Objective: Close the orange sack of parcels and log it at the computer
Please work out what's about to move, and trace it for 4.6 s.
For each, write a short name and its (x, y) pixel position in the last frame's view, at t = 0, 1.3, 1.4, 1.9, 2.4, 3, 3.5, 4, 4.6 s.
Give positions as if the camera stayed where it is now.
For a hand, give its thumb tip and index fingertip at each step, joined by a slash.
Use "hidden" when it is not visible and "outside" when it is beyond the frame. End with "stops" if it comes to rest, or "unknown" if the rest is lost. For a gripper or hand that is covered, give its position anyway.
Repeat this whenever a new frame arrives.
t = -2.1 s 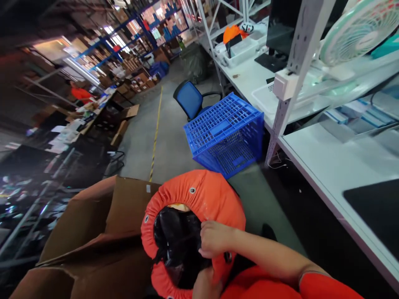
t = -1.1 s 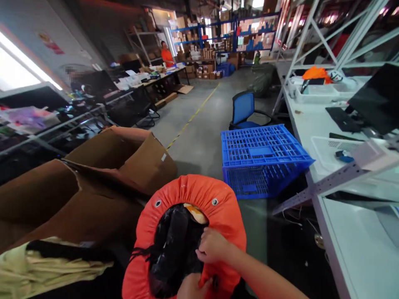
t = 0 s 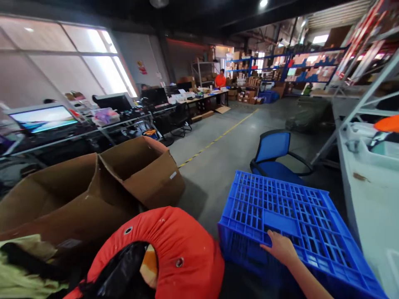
orange drawstring sack of parcels: hidden hidden hidden outside (165, 275) (212, 264) outside outside outside
blue plastic crate: (290, 237) (284, 208) (283, 206) (279, 196) (278, 192) stops
right hand: (265, 241)/(268, 230) (277, 222)/(286, 218) (278, 223)/(287, 218) (263, 198)/(274, 198) (229, 223)/(226, 214) (237, 274)/(239, 273) outside unknown

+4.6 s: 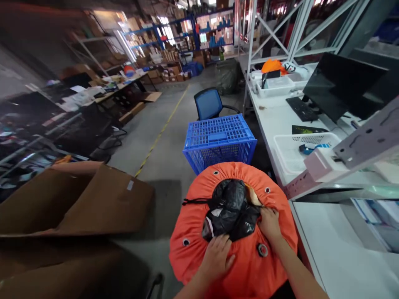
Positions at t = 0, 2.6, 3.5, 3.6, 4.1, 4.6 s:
orange drawstring sack of parcels: (233, 228) (199, 221) (231, 207) (232, 207) (230, 205) (233, 216)
left hand: (232, 257)/(230, 243) (191, 174)/(194, 175) (200, 184)/(201, 187) (200, 182)/(201, 185) (229, 216)/(226, 216) (221, 239)/(216, 244)
right hand: (261, 220)/(257, 215) (211, 273)/(218, 262) unknown

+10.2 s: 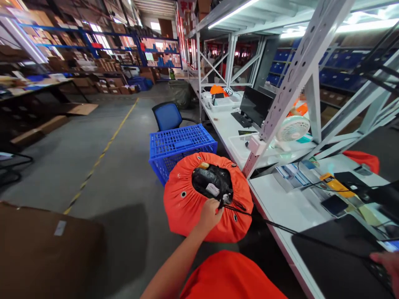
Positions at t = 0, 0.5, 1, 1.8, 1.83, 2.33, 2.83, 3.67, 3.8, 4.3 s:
left hand: (218, 209)/(218, 212) (219, 262)/(204, 258) (113, 274)/(105, 291) (214, 214)/(212, 199) (214, 214)/(211, 200) (210, 224)/(203, 217) (214, 216)/(204, 215) (212, 237)/(203, 241) (211, 238)/(202, 243) (209, 242)/(201, 244)

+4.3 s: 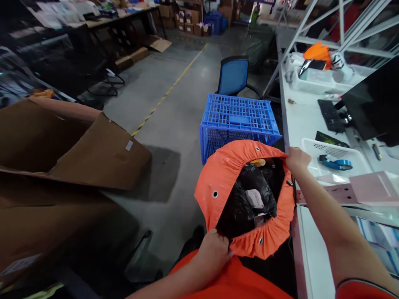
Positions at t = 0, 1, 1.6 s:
right hand: (293, 155)/(289, 152) (287, 143)/(285, 142) (281, 167)/(293, 158)

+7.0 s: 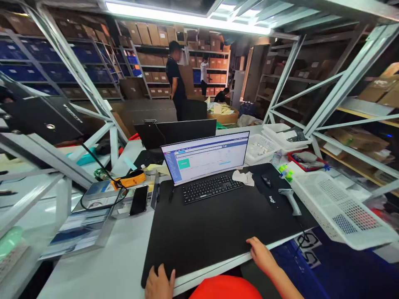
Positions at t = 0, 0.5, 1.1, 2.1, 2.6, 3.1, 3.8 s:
left hand: (169, 269)/(161, 266) (186, 245)/(176, 248) stops
right hand: (255, 250)/(245, 241) (266, 186)/(266, 180) (263, 180)/(265, 175) stops

